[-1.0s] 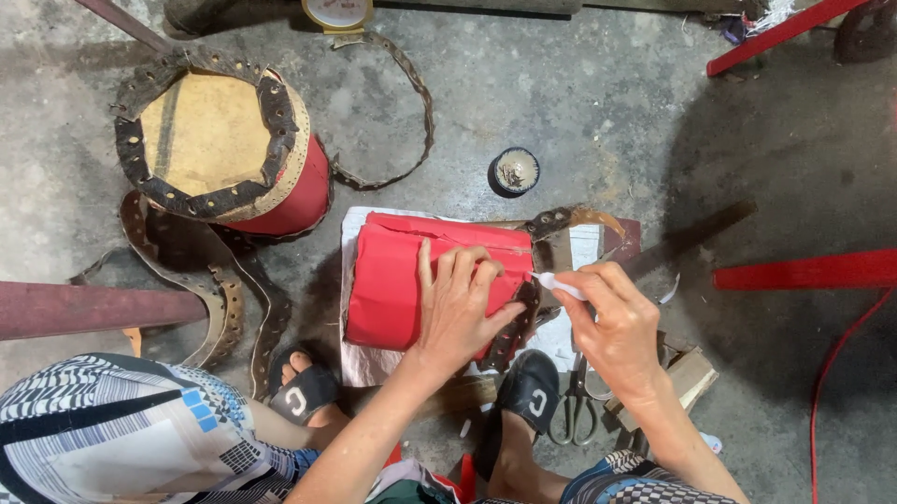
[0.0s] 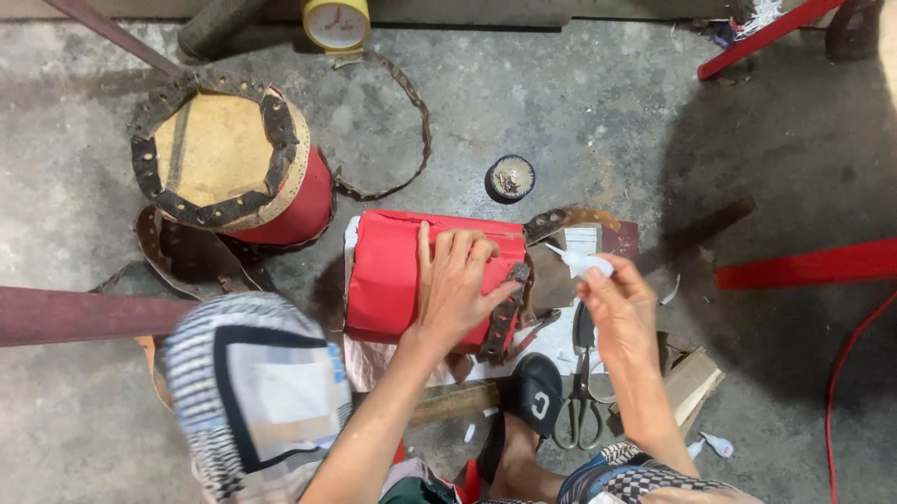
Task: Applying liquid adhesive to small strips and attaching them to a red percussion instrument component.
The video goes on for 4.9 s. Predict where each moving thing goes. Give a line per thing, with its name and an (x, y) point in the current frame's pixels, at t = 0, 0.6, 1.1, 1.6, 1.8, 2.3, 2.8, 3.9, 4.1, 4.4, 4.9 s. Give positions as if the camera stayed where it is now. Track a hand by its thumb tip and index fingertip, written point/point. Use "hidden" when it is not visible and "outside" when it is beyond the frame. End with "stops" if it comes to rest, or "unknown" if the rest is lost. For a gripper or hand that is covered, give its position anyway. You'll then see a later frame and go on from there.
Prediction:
small white glue bottle: (586, 265) (584, 299) (571, 309) (563, 310) (561, 309) (590, 326) (617, 358) (626, 373) (625, 374) (626, 375) (638, 380)
large metal scissors: (579, 396) (579, 396) (579, 396) (579, 396) (588, 398) (625, 406) (694, 420) (687, 414) (685, 415) (684, 416) (694, 434)
left hand: (509, 288)/(492, 257) (545, 306)/(535, 280) (563, 319)/(573, 306) (567, 325)/(569, 308) (567, 325)/(565, 308) (589, 345)/(597, 324) (592, 369)/(622, 350) (595, 375)/(633, 358) (595, 374)/(633, 359) (595, 377)/(635, 362) (605, 378)/(645, 360)
right hand: (587, 270)/(591, 258) (580, 314)/(580, 298) (645, 383)/(654, 369) (596, 413)/(603, 404) (586, 404)/(598, 401) (580, 429)/(596, 426) (687, 469)/(644, 406) (661, 450)/(709, 440) (659, 450)/(712, 443) (657, 449)/(710, 445) (664, 458)/(708, 462)

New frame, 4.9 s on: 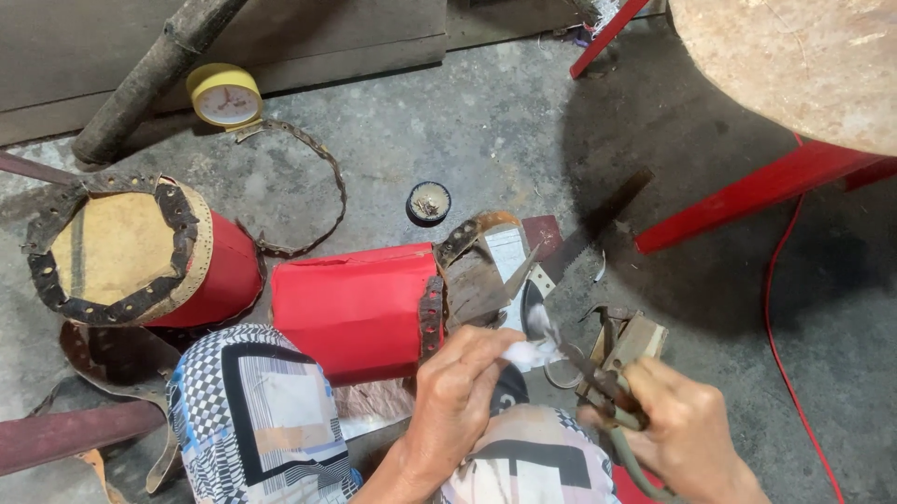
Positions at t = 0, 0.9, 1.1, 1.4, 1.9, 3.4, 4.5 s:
small white glue bottle: (521, 351) (483, 340) (486, 349) (515, 347) (489, 284) (447, 262) (453, 267)
large metal scissors: (605, 388) (536, 414) stops
left hand: (498, 359)/(518, 332) (479, 348)/(495, 326) (491, 360)/(494, 338) (513, 359)/(516, 339) (387, 286)/(379, 268) (389, 280)/(386, 267) (389, 279)/(387, 266)
right hand: (577, 417)/(619, 409) outside/(525, 474) outside/(560, 481) (533, 367)/(524, 336) (483, 297)/(481, 283) (454, 262)/(445, 256) (464, 266)/(457, 261)

